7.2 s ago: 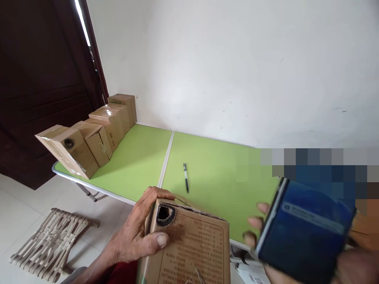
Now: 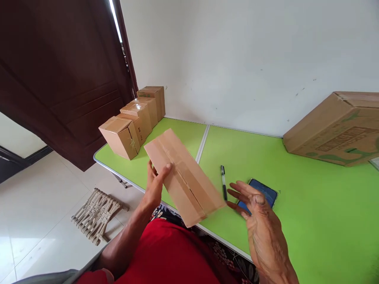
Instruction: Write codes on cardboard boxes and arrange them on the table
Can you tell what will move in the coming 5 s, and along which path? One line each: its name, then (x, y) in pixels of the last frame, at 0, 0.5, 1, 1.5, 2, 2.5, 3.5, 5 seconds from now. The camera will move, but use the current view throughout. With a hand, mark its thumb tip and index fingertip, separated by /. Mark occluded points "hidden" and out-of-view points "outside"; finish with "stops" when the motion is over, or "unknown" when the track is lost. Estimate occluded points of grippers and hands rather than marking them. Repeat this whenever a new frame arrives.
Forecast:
long cardboard box with white label: (184, 178) (198, 214) (187, 230) (190, 233) (186, 233) (191, 226) stops
black pen: (224, 182) (224, 182) (224, 182) (224, 182) (224, 182) (223, 176) (257, 188) (250, 192)
left hand: (170, 163)/(160, 155) (178, 182)/(175, 161) (195, 194)/(192, 169) (202, 188)/(205, 178) (194, 182)/(198, 177) (200, 194)/(200, 174) (203, 196)/(202, 171) (202, 199)/(201, 170)
right hand: (250, 191)/(233, 184) (218, 197)/(191, 198) (224, 193)/(215, 180) (208, 189)/(209, 177) (205, 185)/(204, 178) (224, 183)/(223, 184) (256, 184)/(248, 186) (225, 180)/(221, 186)

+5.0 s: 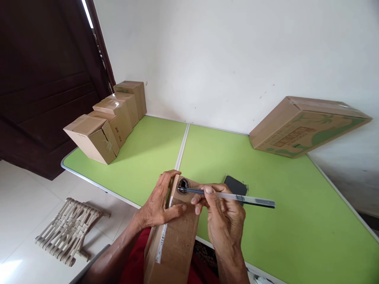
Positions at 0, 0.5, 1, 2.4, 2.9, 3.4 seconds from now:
long cardboard box with white label: (173, 235) (174, 233) (173, 229) (163, 249) (159, 252) (156, 255)
smartphone: (236, 188) (236, 188) (236, 188) (199, 219) (176, 222) (187, 222)
black pen: (228, 196) (252, 183) (206, 173) hidden (204, 182) (204, 182)
right hand: (205, 186)/(201, 192) (231, 171)/(226, 177) (204, 180)/(204, 182) (205, 231)/(192, 206) (206, 219)/(162, 218) (218, 222)/(173, 221)

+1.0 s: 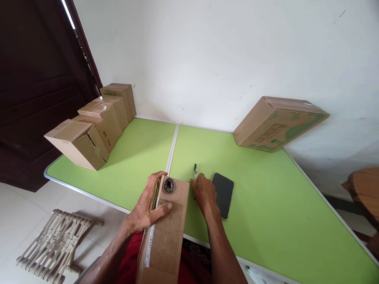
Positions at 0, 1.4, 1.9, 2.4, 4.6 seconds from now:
long cardboard box with white label: (164, 233) (154, 255) (151, 259) (147, 262) outside
smartphone: (223, 194) (187, 219) (166, 225) (176, 224) (205, 206)
right hand: (194, 179)/(194, 181) (194, 232)/(182, 207) (194, 220)/(152, 222) (206, 221)/(164, 224) (271, 215)/(312, 206)

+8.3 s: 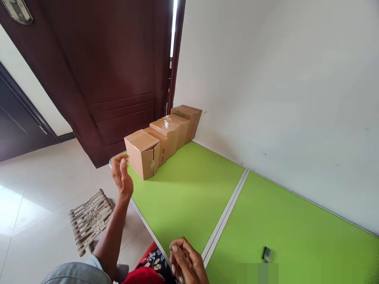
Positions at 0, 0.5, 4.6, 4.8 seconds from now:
small cardboard box with torn corner: (143, 154) (162, 169) outside outside
left hand: (126, 157)/(132, 157) (125, 163)/(140, 169) outside outside
right hand: (174, 242)/(170, 252) (177, 192)/(182, 179) unknown

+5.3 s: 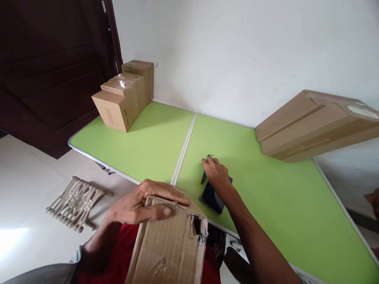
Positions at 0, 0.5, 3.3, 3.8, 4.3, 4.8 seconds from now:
small cardboard box with torn corner: (169, 241) (174, 245) (184, 259) (184, 258) (184, 258) (183, 237)
black pen: (205, 170) (205, 170) hidden hidden (331, 270) (206, 156)
left hand: (175, 214)/(194, 205) (177, 226)/(189, 212) (184, 231)/(205, 212) stops
right hand: (206, 166)/(203, 165) (198, 224)/(191, 210) unknown

